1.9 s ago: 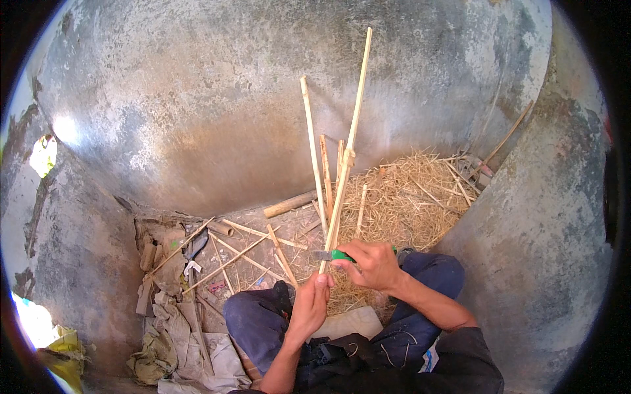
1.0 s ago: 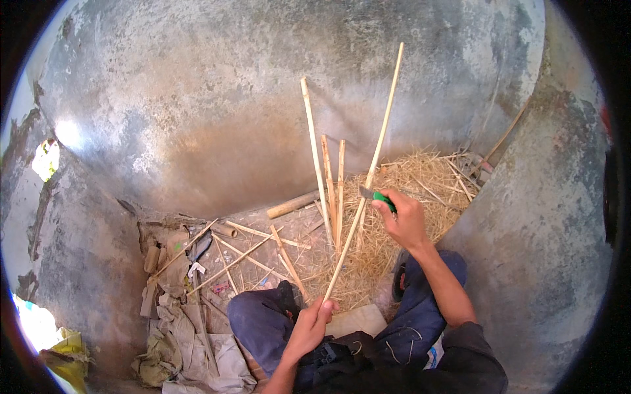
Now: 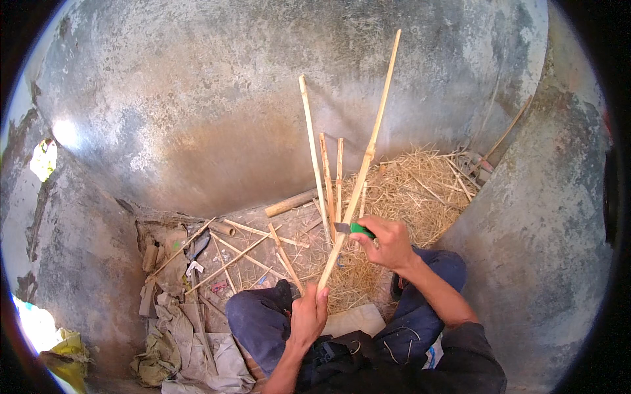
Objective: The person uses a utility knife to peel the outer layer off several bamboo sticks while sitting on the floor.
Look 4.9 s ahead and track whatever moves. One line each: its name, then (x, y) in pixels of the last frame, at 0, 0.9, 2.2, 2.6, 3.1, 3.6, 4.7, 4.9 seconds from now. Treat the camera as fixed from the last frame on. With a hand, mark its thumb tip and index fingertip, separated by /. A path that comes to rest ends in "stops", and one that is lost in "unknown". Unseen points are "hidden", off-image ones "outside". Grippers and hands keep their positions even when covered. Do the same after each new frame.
long split bamboo stick: (369, 155) (379, 173) (378, 183) (380, 181) (374, 159) (362, 156) (360, 150) (360, 148)
green utility knife: (361, 230) (392, 197) (403, 198) (404, 201) (363, 238) (359, 234) (353, 255) (345, 265)
left hand: (323, 287)/(320, 295) (317, 299)/(316, 300) (320, 296)/(313, 297) (326, 292)/(322, 300) (331, 282)/(325, 291) (328, 278)/(325, 291) (322, 284)/(327, 308) (328, 283)/(330, 301)
right hand: (347, 243)/(354, 231) (387, 199)/(385, 201) (381, 195)/(379, 193) (383, 198)/(380, 198) (354, 244)/(360, 236) (350, 243)/(357, 233) (345, 262)/(351, 248) (337, 274)/(342, 261)

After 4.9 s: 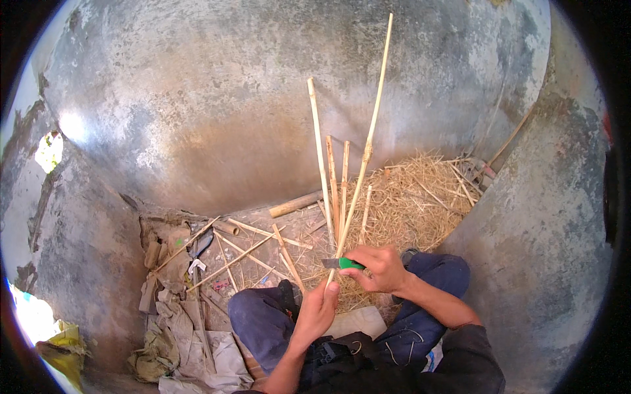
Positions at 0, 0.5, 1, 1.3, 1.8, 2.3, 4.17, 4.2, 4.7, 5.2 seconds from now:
long split bamboo stick: (368, 150) (379, 187) (377, 161) (371, 163) (365, 184) (362, 165) (362, 184) (358, 182) (333, 155) (293, 227)
green utility knife: (350, 264) (392, 203) (357, 262) (355, 258) (388, 208) (355, 263) (388, 197) (388, 194) (353, 237) (375, 216)
left hand: (333, 282)/(334, 299) (337, 295)/(330, 305) (337, 287)/(331, 290) (336, 285)/(328, 291) (322, 297)/(321, 312) (325, 289)/(329, 303) (325, 299)/(333, 323) (324, 297)/(332, 321) (338, 275)/(352, 279) (295, 267)/(269, 245)
right hand: (342, 272)/(348, 260) (382, 209)/(388, 203) (351, 270)/(356, 258) (349, 266)/(352, 253) (379, 211)/(384, 204) (348, 271)/(352, 259) (380, 203)/(383, 203) (382, 201)/(383, 203) (335, 246)/(337, 231) (374, 227)/(369, 213)

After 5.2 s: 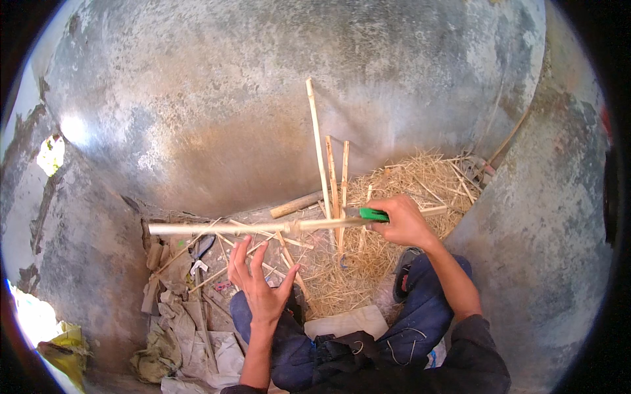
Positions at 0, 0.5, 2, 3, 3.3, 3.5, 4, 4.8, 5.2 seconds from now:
long split bamboo stick: (292, 227) (300, 262) (325, 274) (328, 269) (324, 264) (328, 262) (331, 265) stops
green utility knife: (374, 215) (393, 220) (360, 259) (347, 270) (342, 264) (342, 261) (352, 264) (357, 263) (371, 233)
left hand: (294, 266)/(268, 245) (304, 278)/(293, 280) (318, 286)/(312, 305) (321, 272)/(319, 297) (320, 274)/(323, 293) (322, 274)/(324, 296) (326, 278)/(327, 294) (328, 276)/(328, 286) (329, 281)/(327, 291)
right hand: (372, 226)/(367, 212) (365, 224)/(365, 215) (340, 271)/(336, 271) (340, 273)/(341, 264) (338, 268)/(342, 262) (337, 266)/(343, 260) (346, 267)/(347, 260) (347, 271)/(351, 257) (362, 241)/(367, 228)

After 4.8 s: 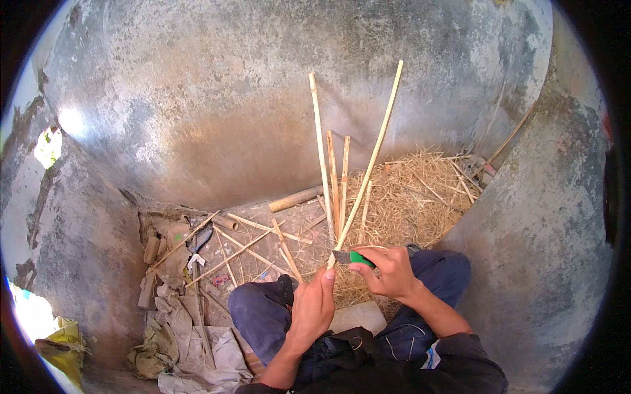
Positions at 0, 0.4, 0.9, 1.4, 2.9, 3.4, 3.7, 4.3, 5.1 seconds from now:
long split bamboo stick: (332, 261) (334, 264) (338, 262) (334, 267) (329, 266) (331, 268) (333, 268) (334, 270) (338, 273)
green utility knife: (360, 259) (375, 229) (367, 252) (387, 208) (355, 265) (350, 261) (361, 239) (365, 257) (358, 265)
left hand: (331, 271)/(329, 281) (331, 277)/(328, 286) (336, 276)/(328, 283) (332, 282)/(323, 291) (331, 280)/(325, 287) (329, 279)/(328, 292) (330, 287)/(326, 296) (333, 289)/(326, 297) (337, 287)/(329, 293)
right hand: (350, 267)/(353, 252) (365, 236)/(370, 223) (357, 261)/(362, 245) (374, 221)/(380, 208) (345, 274)/(350, 262) (341, 270)/(346, 257) (359, 239)/(364, 230) (358, 263)/(363, 251) (351, 273)/(357, 259)

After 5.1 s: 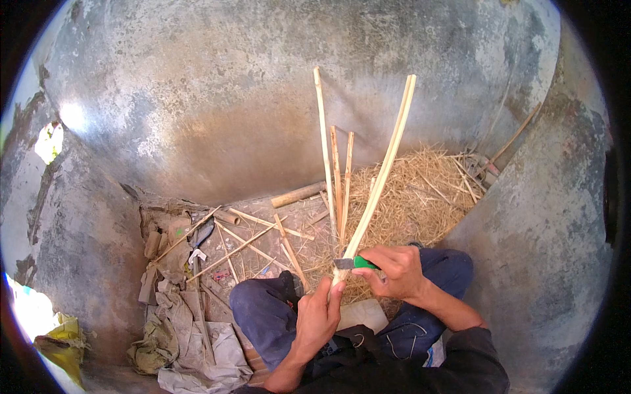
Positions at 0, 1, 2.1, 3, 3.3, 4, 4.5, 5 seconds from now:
long split bamboo stick: (342, 271) (332, 300) (338, 272) (331, 308) (321, 291) (337, 278) (335, 289) (327, 305)
green utility knife: (363, 263) (421, 154) (359, 261) (437, 149) (413, 180) (361, 267) (388, 229) (421, 154)
left hand: (341, 285)/(332, 290) (327, 315)/(322, 322) (334, 286)/(333, 295) (324, 320)/(320, 330) (323, 303)/(314, 312) (339, 292)/(328, 299) (336, 302)/(327, 309) (325, 318)/(319, 326)
right hand: (355, 271)/(362, 257) (409, 158)/(414, 154) (351, 269)/(358, 256) (425, 146)/(428, 149) (405, 183)/(410, 180) (352, 275)/(360, 262) (375, 240)/(382, 229) (416, 151)/(417, 150)

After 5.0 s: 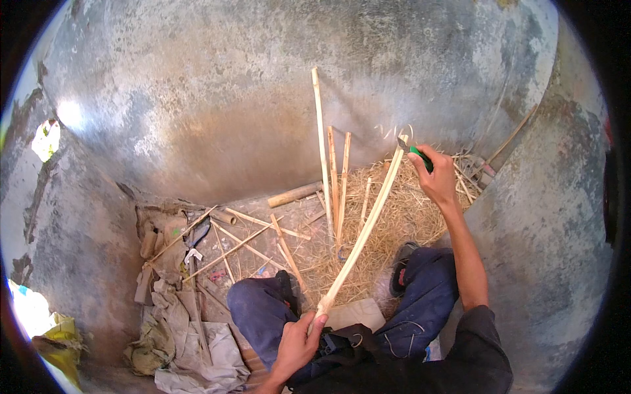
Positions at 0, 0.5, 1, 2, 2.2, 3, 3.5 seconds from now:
long split bamboo stick: (325, 303) (325, 294) (328, 291) (333, 278) (332, 278) (311, 306) (329, 282)
green utility knife: (418, 154) (415, 181) (413, 195) (358, 265) (358, 265) (423, 186) (357, 261)
left hand: (324, 317)/(318, 325) (325, 306)/(315, 315) (344, 283)/(335, 277) (354, 273)/(346, 276) (347, 272)/(345, 279) (328, 296)/(324, 305) (342, 273)/(336, 275)
right hand: (413, 151)/(414, 149) (404, 175)/(396, 175) (387, 195)/(384, 185) (351, 273)/(359, 262) (351, 272)/(359, 260) (414, 189)/(420, 186) (349, 267)/(357, 255)

